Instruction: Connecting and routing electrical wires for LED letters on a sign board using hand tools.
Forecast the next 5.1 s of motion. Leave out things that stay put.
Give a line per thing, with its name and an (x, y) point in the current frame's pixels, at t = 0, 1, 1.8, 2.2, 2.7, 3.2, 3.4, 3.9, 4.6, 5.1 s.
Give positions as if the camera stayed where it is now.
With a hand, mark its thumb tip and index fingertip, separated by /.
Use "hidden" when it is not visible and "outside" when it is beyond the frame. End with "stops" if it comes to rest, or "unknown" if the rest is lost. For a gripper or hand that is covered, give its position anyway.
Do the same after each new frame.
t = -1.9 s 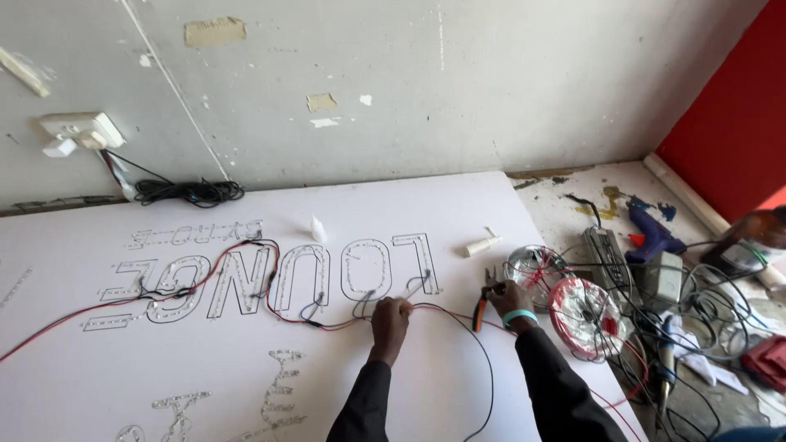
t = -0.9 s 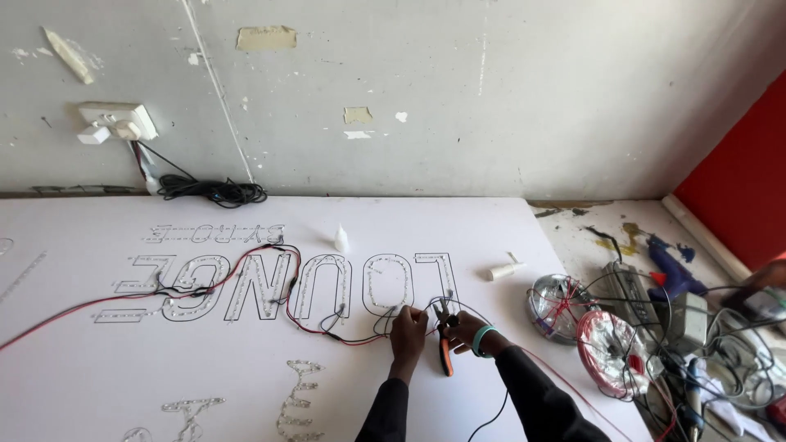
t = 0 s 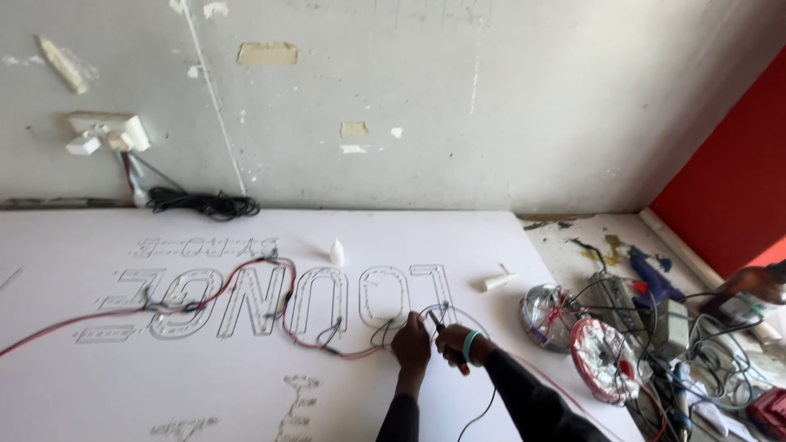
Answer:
pliers with orange and black handles: (442, 334) (439, 311) (444, 310) (435, 314) (464, 322) (466, 348) (461, 341) (449, 326) (445, 314) (448, 308)
red electrical wire: (427, 329) (443, 329) (447, 341) (443, 338) (444, 340) (444, 336) (437, 318) (438, 313) (458, 303) (459, 298)
black electrical wire: (473, 319) (474, 316) (449, 382) (455, 374) (458, 369) (451, 370) stops
left hand: (419, 317)/(421, 320) (428, 313)/(433, 318) (429, 321)/(434, 323) (430, 318)/(434, 322) (424, 320)/(427, 316) (432, 340)/(426, 339) (426, 324)/(429, 325) (430, 320)/(433, 327) (441, 319)/(441, 319) (442, 323)/(443, 329)
right hand: (439, 350)/(444, 351) (448, 317)/(450, 315) (451, 319)/(457, 316) (442, 316)/(451, 319) (459, 329)/(469, 334) (461, 354)/(477, 369) (455, 345)/(463, 360) (450, 333)/(454, 347) (452, 316)/(463, 319) (460, 311)/(464, 316)

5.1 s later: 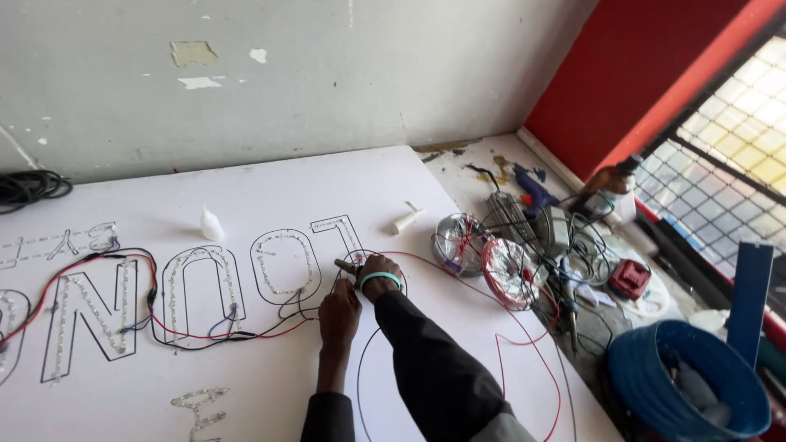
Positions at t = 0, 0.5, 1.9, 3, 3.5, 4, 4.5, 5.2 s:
pliers with orange and black handles: (352, 269) (404, 344) (390, 342) stops
red electrical wire: (362, 255) (355, 266) (345, 274) (350, 278) (354, 275) (348, 279) stops
black electrical wire: (365, 350) (365, 350) (392, 278) (406, 287) (411, 278) (402, 317) (390, 325) (403, 299)
left hand: (348, 287)/(351, 292) (326, 280)/(328, 274) (339, 280)/(345, 276) (347, 284)/(346, 282) (348, 280)/(353, 280) (341, 275)/(350, 280) stops
right hand: (365, 269)/(371, 273) (399, 340)/(402, 325) (346, 274)/(346, 274) (349, 273)/(349, 272) (357, 274)/(355, 267) (349, 287)/(353, 280) (344, 272)/(348, 277) (351, 289)/(349, 275)

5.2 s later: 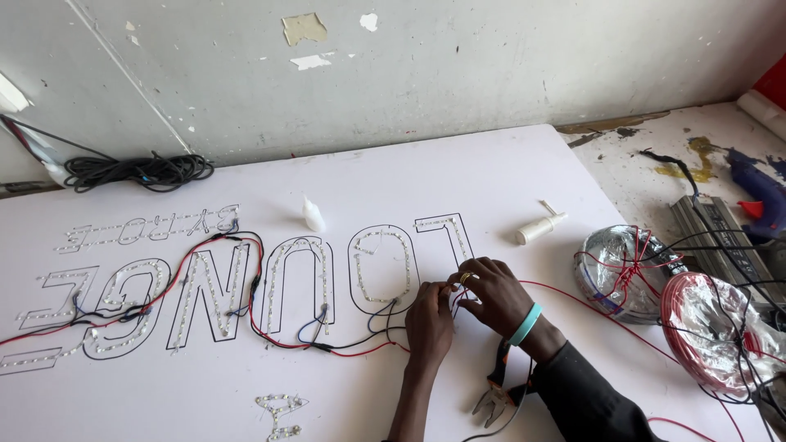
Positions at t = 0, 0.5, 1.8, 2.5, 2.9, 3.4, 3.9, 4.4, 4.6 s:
black electrical wire: (529, 373) (531, 365) (536, 359) (535, 368) (534, 358) (533, 357) (530, 362) stops
left hand: (446, 289)/(456, 294) (445, 289)/(454, 293) (465, 295)/(470, 287) (449, 299)/(463, 299) (465, 305)/(466, 293) (459, 300)/(463, 296) stops
right hand: (458, 304)/(458, 286) (450, 294)/(461, 292) (469, 289)/(473, 300) (468, 308)/(468, 288) (466, 288)/(471, 291) (479, 290)/(478, 295) (468, 293)/(472, 310) (464, 306)/(475, 300) (464, 295)/(476, 302)

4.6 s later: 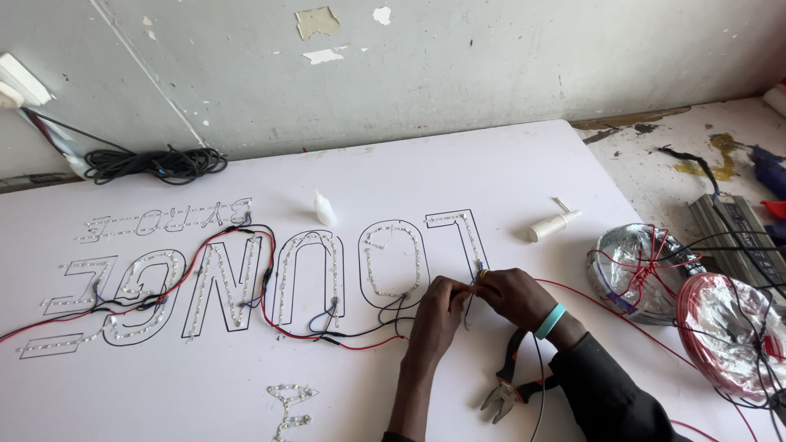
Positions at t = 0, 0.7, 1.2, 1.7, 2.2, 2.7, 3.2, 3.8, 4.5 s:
red electrical wire: (472, 290) (469, 285) (471, 289) (469, 287) (467, 289) (469, 278) (479, 265) (474, 274) (474, 276)
black electrical wire: (542, 359) (541, 359) (531, 358) (538, 365) (534, 363) (535, 358) (527, 370) (537, 354) (532, 366)
left hand: (463, 289)/(467, 291) (457, 287)/(461, 286) (458, 285)/(470, 287) (458, 284)/(464, 287) (458, 289)/(469, 291) (466, 317)/(451, 298) (454, 286)/(467, 286) (457, 289)/(471, 290) (463, 288)/(470, 285)
right hand: (472, 289)/(485, 296) (474, 286)/(474, 283) (474, 287)/(485, 300) (474, 291)/(486, 292) (470, 293)/(475, 295) (479, 263)/(495, 284) (478, 320)/(477, 318) (469, 291)/(475, 288) (465, 290)/(477, 288)

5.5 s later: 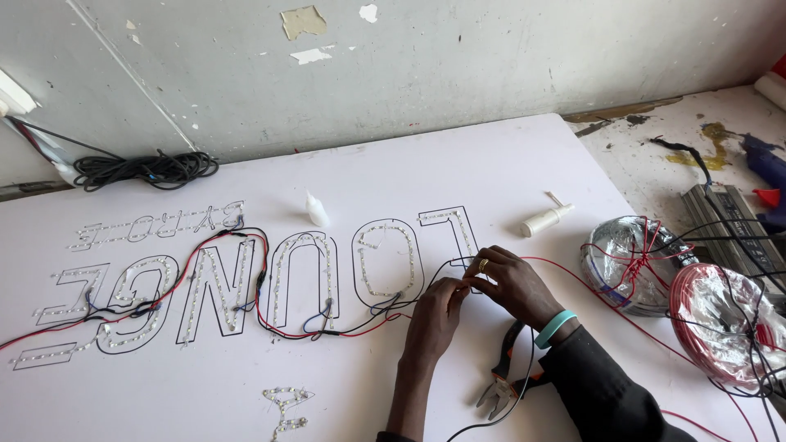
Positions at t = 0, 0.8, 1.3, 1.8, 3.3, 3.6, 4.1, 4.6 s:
right hand: (463, 283)/(471, 280) (458, 288)/(474, 288) (461, 279)/(471, 282) (468, 280)/(473, 287) (465, 295)/(470, 296) (472, 304)/(468, 314) (482, 302)/(479, 298) (478, 280)/(474, 298)

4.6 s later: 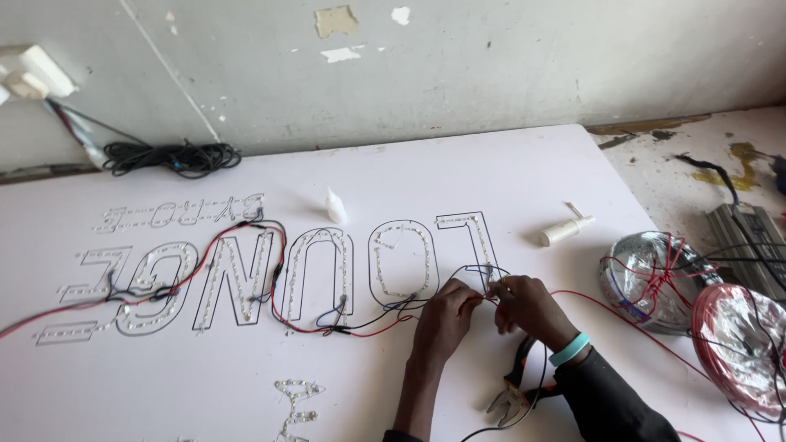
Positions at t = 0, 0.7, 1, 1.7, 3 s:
right hand: (493, 286)/(488, 305) (480, 290)/(485, 310) (487, 305)/(492, 301) (493, 277)/(497, 280) (480, 289)/(484, 301)

